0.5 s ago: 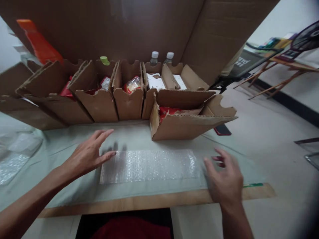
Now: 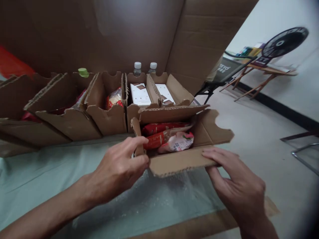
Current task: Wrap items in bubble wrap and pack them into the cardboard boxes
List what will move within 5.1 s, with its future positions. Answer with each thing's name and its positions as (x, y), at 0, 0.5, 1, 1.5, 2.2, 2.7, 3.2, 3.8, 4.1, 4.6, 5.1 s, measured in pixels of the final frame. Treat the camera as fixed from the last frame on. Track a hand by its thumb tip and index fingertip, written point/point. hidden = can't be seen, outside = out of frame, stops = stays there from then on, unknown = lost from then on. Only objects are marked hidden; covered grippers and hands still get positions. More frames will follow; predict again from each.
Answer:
bubble wrap strip: (159, 196) (159, 196) (159, 196) (125, 192) (127, 206) (118, 193) (119, 188) (127, 185) (123, 203) (99, 224) (97, 192)
cardboard box with red snack packets: (177, 141) (170, 131) (172, 128) stops
left hand: (144, 155)/(145, 159) (134, 149)/(125, 123) (126, 160)/(126, 141) (81, 209)/(88, 184) (77, 184)/(85, 181) (54, 212)/(66, 205) (103, 200)/(110, 180) (70, 188)/(66, 187) (65, 180)/(67, 177) (73, 219)/(99, 203) (91, 222)/(95, 191)
right hand: (209, 158)/(199, 152) (199, 140)/(193, 137) (195, 160)/(207, 141) (166, 188)/(164, 171) (173, 173)/(173, 174) (180, 201)/(169, 198) (124, 198)/(118, 183) (165, 172)/(166, 167) (166, 200)/(165, 191) outside (117, 238)/(123, 199)

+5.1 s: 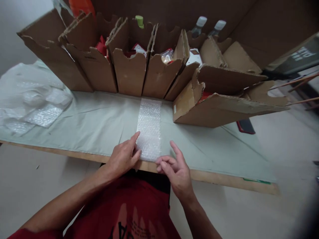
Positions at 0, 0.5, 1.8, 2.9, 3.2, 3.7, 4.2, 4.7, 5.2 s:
bubble wrap strip: (149, 131) (148, 130) (156, 135) (151, 145) (154, 156) (189, 160) (284, 81) (204, 108) (208, 106)
cardboard box with red snack packets: (222, 100) (222, 100) (222, 100) (222, 100) (222, 100) (222, 100) (236, 105) (238, 99) (231, 101)
left hand: (137, 150)/(141, 133) (135, 151)/(137, 135) (142, 147)/(145, 143) (151, 148)/(150, 141) (157, 153)/(155, 146) (178, 168)/(177, 151) (206, 112)/(223, 111) (203, 112)/(225, 109) (195, 119)/(190, 91)
right hand: (163, 159)/(165, 142) (154, 161)/(146, 154) (157, 153)/(155, 147) (158, 151)/(155, 145) (169, 152)/(166, 143) (196, 159)/(195, 157) (299, 79)/(287, 82) (202, 110)/(206, 111) (259, 118)/(265, 112)

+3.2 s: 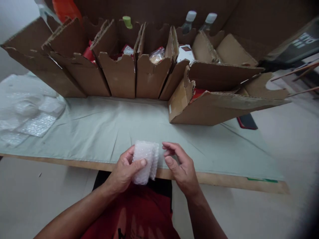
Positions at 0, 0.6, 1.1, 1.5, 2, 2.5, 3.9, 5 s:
bubble wrap strip: (146, 161) (181, 164) (274, 74) (198, 107) (201, 105) (134, 129) (266, 130) (263, 86)
cardboard box with red snack packets: (219, 97) (219, 97) (232, 100) (233, 93) (227, 97) (154, 115) (299, 119) (305, 63)
left hand: (148, 159)/(148, 150) (171, 173)/(170, 155) (197, 112)/(215, 110) (195, 112)/(217, 108) (188, 119)/(181, 90) unknown
right hand: (161, 156)/(159, 146) (190, 163)/(189, 160) (291, 71)/(280, 74) (196, 109)/(200, 109) (256, 113)/(264, 107) (187, 142)/(190, 131) (286, 143)/(271, 132) (263, 103)/(266, 100)

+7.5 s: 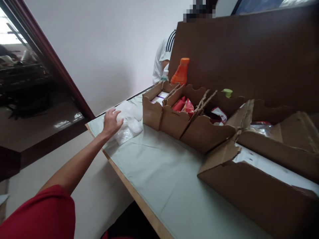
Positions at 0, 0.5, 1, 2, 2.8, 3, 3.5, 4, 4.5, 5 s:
bubble wrap sheet: (122, 112) (132, 99) (175, 205) (176, 207) (169, 202) (155, 175) (130, 135) stops
bubble wrap strip: hidden hidden hidden (155, 140) outside outside (223, 237) outside outside (220, 233)
left hand: (122, 119)/(122, 113) (127, 100)/(129, 101) (178, 236)/(172, 211) (158, 126)/(156, 123) (162, 186)/(162, 185) (148, 162)/(148, 164) (180, 203)/(176, 198) (197, 208)/(185, 200) (193, 196)/(197, 186) (186, 219)/(196, 202)

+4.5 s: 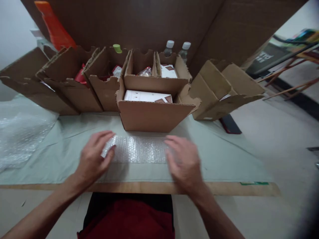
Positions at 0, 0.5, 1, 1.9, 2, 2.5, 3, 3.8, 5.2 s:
bubble wrap strip: (139, 149) (145, 149) (143, 147) (146, 158) (147, 160) (115, 168) (111, 151) (111, 150) (115, 149)
left hand: (112, 143)/(114, 134) (126, 159)/(128, 144) (124, 161)/(129, 147) (107, 155)/(105, 138) (103, 154)/(104, 137) (105, 127)/(109, 114) (102, 173)/(105, 162) (104, 171)/(108, 164) (95, 165)/(91, 154)
right hand: (168, 149)/(161, 142) (176, 155)/(178, 142) (160, 155)/(158, 143) (177, 151)/(179, 141) (180, 154)/(179, 144) (122, 204)/(129, 202) (126, 166)/(128, 152) (121, 164)/(116, 161) (120, 156)/(117, 148)

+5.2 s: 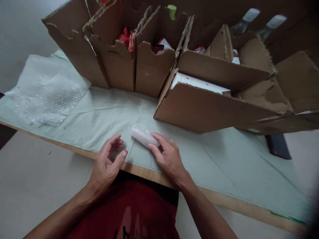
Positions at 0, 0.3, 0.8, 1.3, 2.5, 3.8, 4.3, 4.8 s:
cardboard box with white carton: (214, 98) (214, 98) (214, 98) (216, 100) (184, 121) (206, 140) hidden hidden
bubble wrap strip: (146, 137) (146, 154) outside (248, 104) (249, 132) (251, 156) hidden hidden
left hand: (126, 148)/(122, 135) (144, 152)/(141, 148) (192, 116)/(219, 81) (188, 96)/(203, 90) unknown
right hand: (150, 145)/(148, 136) (154, 160)/(156, 144) outside (248, 99)/(249, 106) (224, 150)/(220, 139) unknown

